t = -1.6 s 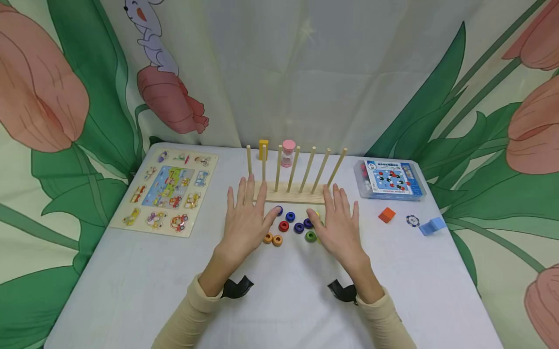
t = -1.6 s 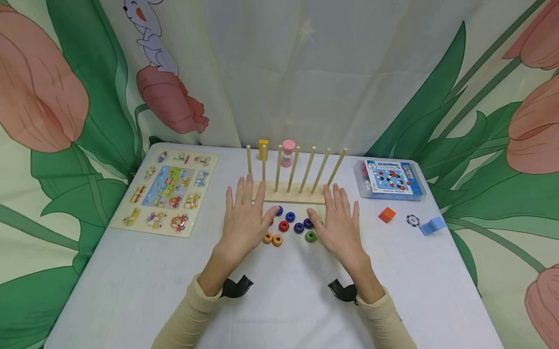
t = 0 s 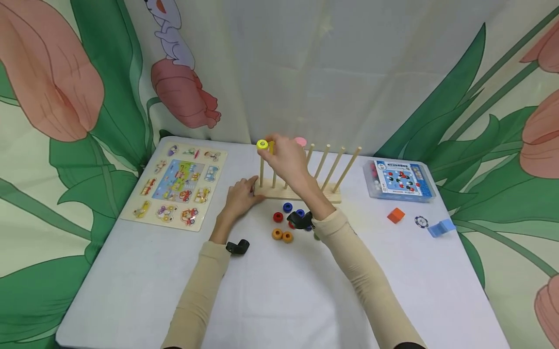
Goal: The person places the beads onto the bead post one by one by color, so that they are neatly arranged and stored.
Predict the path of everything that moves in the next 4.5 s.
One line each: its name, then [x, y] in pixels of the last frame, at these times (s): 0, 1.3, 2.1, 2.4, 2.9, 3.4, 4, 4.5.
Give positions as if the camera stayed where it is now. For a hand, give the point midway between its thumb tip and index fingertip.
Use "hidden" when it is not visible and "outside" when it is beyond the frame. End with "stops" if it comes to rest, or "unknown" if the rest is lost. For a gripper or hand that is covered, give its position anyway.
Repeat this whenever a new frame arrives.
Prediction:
yellow bead: [263, 144] [261, 185] stops
yellow bead: hidden [295, 170] [262, 181] stops
purple bead: [317, 220] [317, 220] [317, 220] [317, 220] [307, 188] [277, 148] [274, 185] [274, 185]
right hand: [265, 145] [301, 172] [294, 166] [318, 209] [312, 189] [283, 144] [311, 216] [308, 222]

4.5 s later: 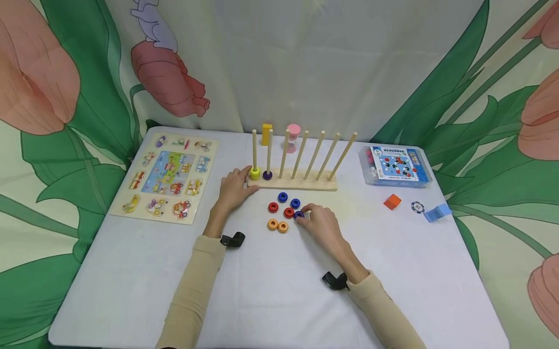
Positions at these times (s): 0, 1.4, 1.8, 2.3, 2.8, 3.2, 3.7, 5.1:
purple bead: [298, 215] [268, 171] stops
green bead: [323, 216] [323, 216] [324, 206] [298, 133] [284, 153] [281, 176] stops
green bead: [315, 224] [315, 224] [315, 224] [315, 224] [315, 224] [315, 224] [315, 222] [281, 172]
right hand: [303, 213] [321, 200] [325, 204] [299, 134] [292, 136] [306, 191] [318, 222] [295, 170]

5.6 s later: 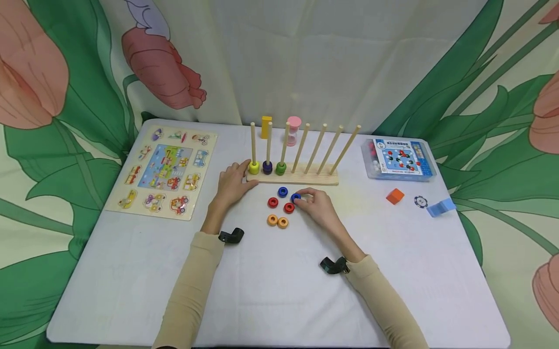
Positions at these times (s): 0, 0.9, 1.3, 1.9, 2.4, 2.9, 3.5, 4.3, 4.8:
blue bead: [295, 198] [307, 126] [293, 171] stops
blue bead: [282, 192] [282, 192] [282, 192] [283, 191] [311, 131] [308, 125] [294, 167] stops
red bead: [288, 207] [288, 207] [288, 207] [288, 207] [288, 207] [288, 207] [288, 207] [331, 126] [320, 135]
right hand: [298, 195] [311, 123] [305, 150] [284, 189] [311, 133] [310, 123] [289, 194] [331, 127] [330, 125]

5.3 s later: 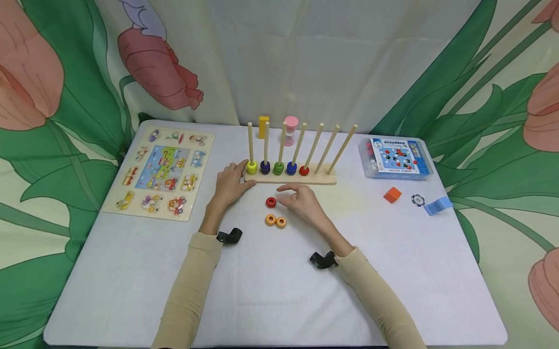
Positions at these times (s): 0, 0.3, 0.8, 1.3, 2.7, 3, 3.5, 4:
red bead: [271, 202] [271, 201] [322, 137] [323, 124] [305, 166] stops
orange bead: [280, 222] [280, 222] [280, 222] [280, 222] [337, 136] [339, 124] [317, 170] [317, 170]
right hand: [280, 193] [273, 200] [323, 138] [327, 121] [335, 137] [340, 122] [295, 181] [272, 218]

